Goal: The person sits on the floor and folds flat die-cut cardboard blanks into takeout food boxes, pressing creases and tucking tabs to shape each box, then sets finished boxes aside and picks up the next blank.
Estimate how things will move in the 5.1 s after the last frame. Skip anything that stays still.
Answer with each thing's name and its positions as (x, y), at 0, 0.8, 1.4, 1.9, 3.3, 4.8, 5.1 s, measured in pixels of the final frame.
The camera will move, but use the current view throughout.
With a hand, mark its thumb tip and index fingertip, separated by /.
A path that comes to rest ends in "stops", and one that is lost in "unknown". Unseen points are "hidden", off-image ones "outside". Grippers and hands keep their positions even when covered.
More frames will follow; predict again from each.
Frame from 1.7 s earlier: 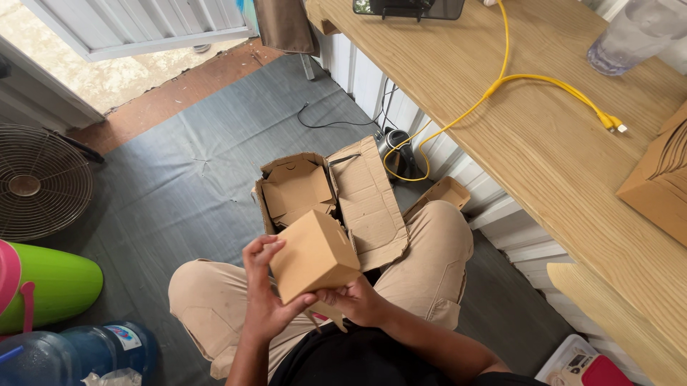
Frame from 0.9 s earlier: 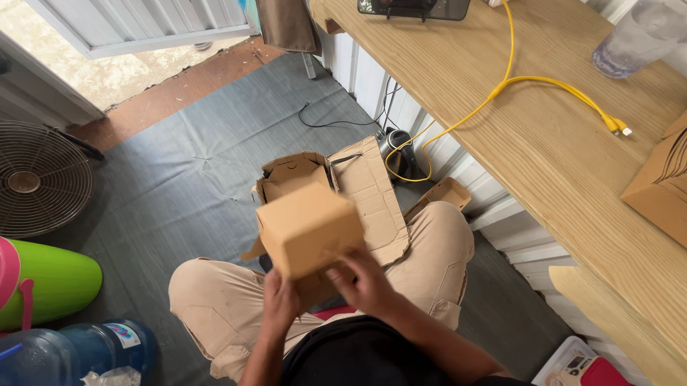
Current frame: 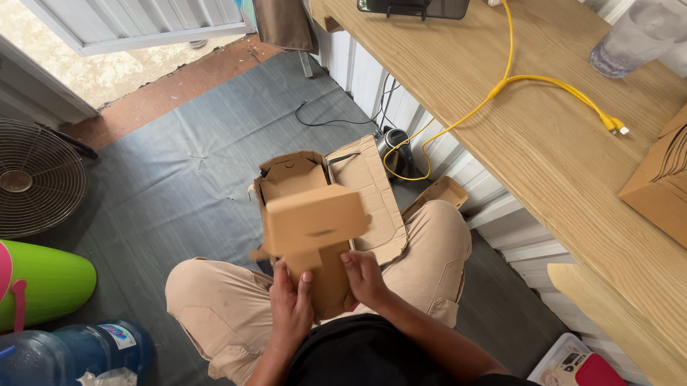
partly folded kraft clamshell box: (317, 244) (357, 240) (344, 227) (347, 238) (332, 234) (330, 298) (330, 297)
left hand: (309, 271)/(299, 255) (299, 281)/(310, 258) (317, 269)/(308, 264) (309, 265)/(299, 269) (321, 276)/(295, 243) (315, 325)/(319, 312) (311, 328)/(315, 317)
right hand: (341, 253)/(346, 270) (336, 250)/(326, 242) (330, 261)/(322, 253) (329, 264)/(328, 247) (329, 266)/(319, 250) (327, 312)/(316, 315) (325, 308)/(323, 316)

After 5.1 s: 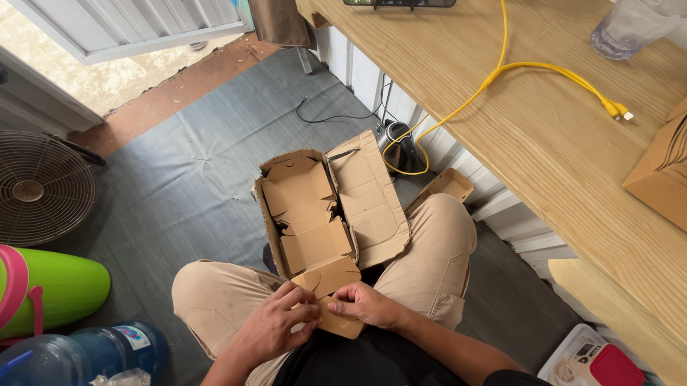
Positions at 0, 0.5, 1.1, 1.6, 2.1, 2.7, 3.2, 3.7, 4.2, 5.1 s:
partly folded kraft clamshell box: (333, 295) (336, 295) (337, 297) (337, 292) (330, 266) (336, 262) (330, 282) (337, 260) (343, 297) (344, 300)
left hand: (314, 326)/(318, 316) (319, 321)/(319, 313) (327, 322)/(326, 310) (333, 311)/(323, 289) (349, 307)/(303, 265) (346, 300)/(298, 254) (301, 303)/(309, 244) (299, 281)/(287, 256) (321, 299)/(312, 273) (315, 302)/(300, 284)
right hand: (329, 305)/(327, 313) (332, 304)/(324, 307) (334, 306)/(326, 314) (333, 303)/(333, 314) (337, 270)/(322, 267) (338, 259)/(320, 253) (326, 277)/(337, 255) (330, 316)/(320, 270) (327, 304)/(327, 300) (326, 301)/(318, 296)

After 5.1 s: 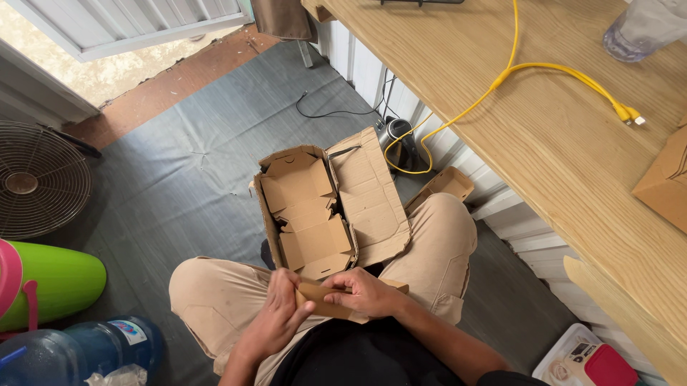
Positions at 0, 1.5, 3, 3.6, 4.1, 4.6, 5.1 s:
partly folded kraft clamshell box: (343, 299) (347, 307) (331, 243) (325, 250) (326, 258) stops
left hand: (314, 301)/(300, 283) (326, 299)/(318, 301) (310, 272)/(300, 272) (323, 298)/(281, 246) (324, 296)/(293, 236) (324, 291)/(294, 240) (330, 292)/(298, 242)
right hand: (325, 301)/(317, 295) (328, 311)/(331, 309) (332, 270)/(327, 260) (335, 279)/(325, 268) (339, 285)/(330, 271) (338, 283)/(329, 271) (335, 277)/(325, 264)

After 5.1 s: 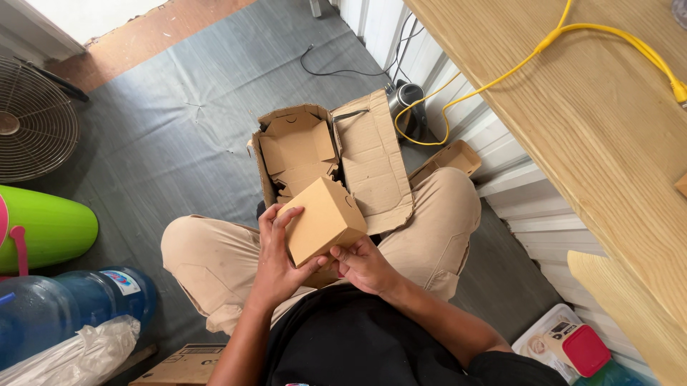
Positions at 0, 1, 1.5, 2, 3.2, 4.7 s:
partly folded kraft clamshell box: (324, 225) (331, 250) (341, 257) (338, 258) (339, 240) (333, 235)
left hand: (328, 261)/(298, 207) (322, 284)/(312, 213) (340, 300)/(337, 209) (332, 298)/(324, 212) (314, 251)/(310, 198) (325, 243)/(315, 211)
right hand: (333, 245)/(324, 232) (332, 281)/(327, 253) (324, 295)/(318, 273) (324, 296)/(314, 273) (347, 235)/(337, 218) (354, 237)/(341, 227)

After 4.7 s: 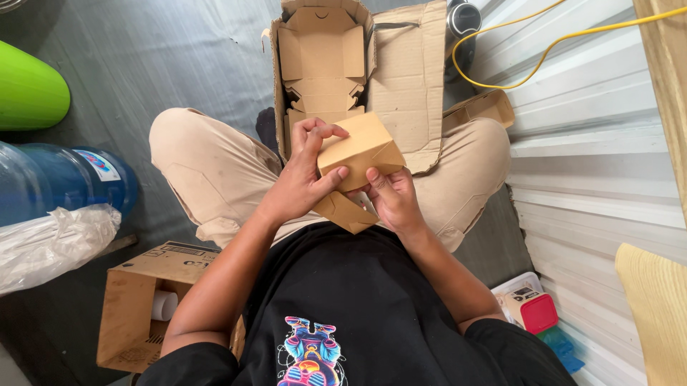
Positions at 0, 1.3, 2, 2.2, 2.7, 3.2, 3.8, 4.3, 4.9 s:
partly folded kraft clamshell box: (357, 166) (419, 166) (419, 165) (428, 166) (359, 129) (325, 97) stops
flat die-cut kraft box blank: (322, 84) (322, 84) (323, 87) (328, 85) (236, 67) (357, 82) (368, 114) (366, 125) (351, 91)
left hand: (348, 173)/(342, 134) (338, 145)/(302, 121) (314, 123)/(312, 122) (305, 120)/(307, 116) (225, 110)/(224, 96) (344, 156)/(322, 119) (313, 153)/(329, 159) (336, 153)/(335, 151) (349, 161)/(322, 161)
right hand: (376, 173)/(363, 159) (413, 168)/(416, 161) (415, 166)/(418, 161) (422, 166)/(427, 160) (352, 135)/(345, 104) (373, 131)/(360, 132) (372, 138)/(359, 145) (384, 135)/(342, 129) (372, 147)/(355, 158)

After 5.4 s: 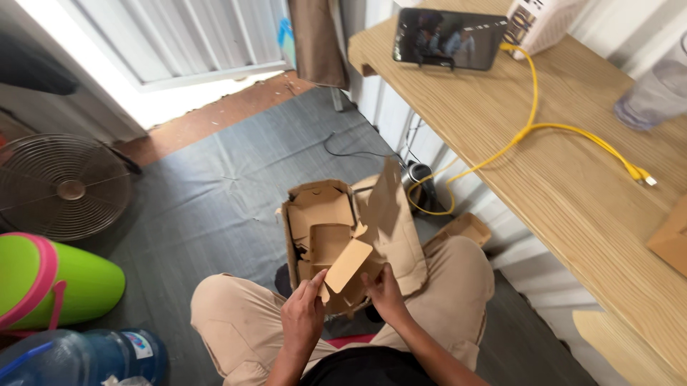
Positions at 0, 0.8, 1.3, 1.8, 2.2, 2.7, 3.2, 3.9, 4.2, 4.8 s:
flat die-cut kraft box blank: (363, 238) (382, 238) (384, 226) (395, 239) (396, 235) (399, 241) (391, 253) (381, 265) (350, 260) (323, 293)
left hand: (317, 295)/(324, 268) (347, 302)/(346, 296) (351, 298)/(340, 294) (338, 282)/(327, 287) (346, 284)/(337, 285) (343, 291)/(336, 291) (344, 294)/(327, 273) (320, 316)/(329, 278) (343, 311)/(330, 282) (335, 340)/(330, 319)
right hand: (364, 275)/(372, 271) (359, 284)/(356, 278) (365, 274)/(360, 265) (364, 272)/(356, 265) (368, 277)/(363, 267) (361, 286)/(354, 280) (362, 287)/(352, 278) (351, 292)/(338, 285) (348, 311)/(343, 286) (347, 340)/(338, 330)

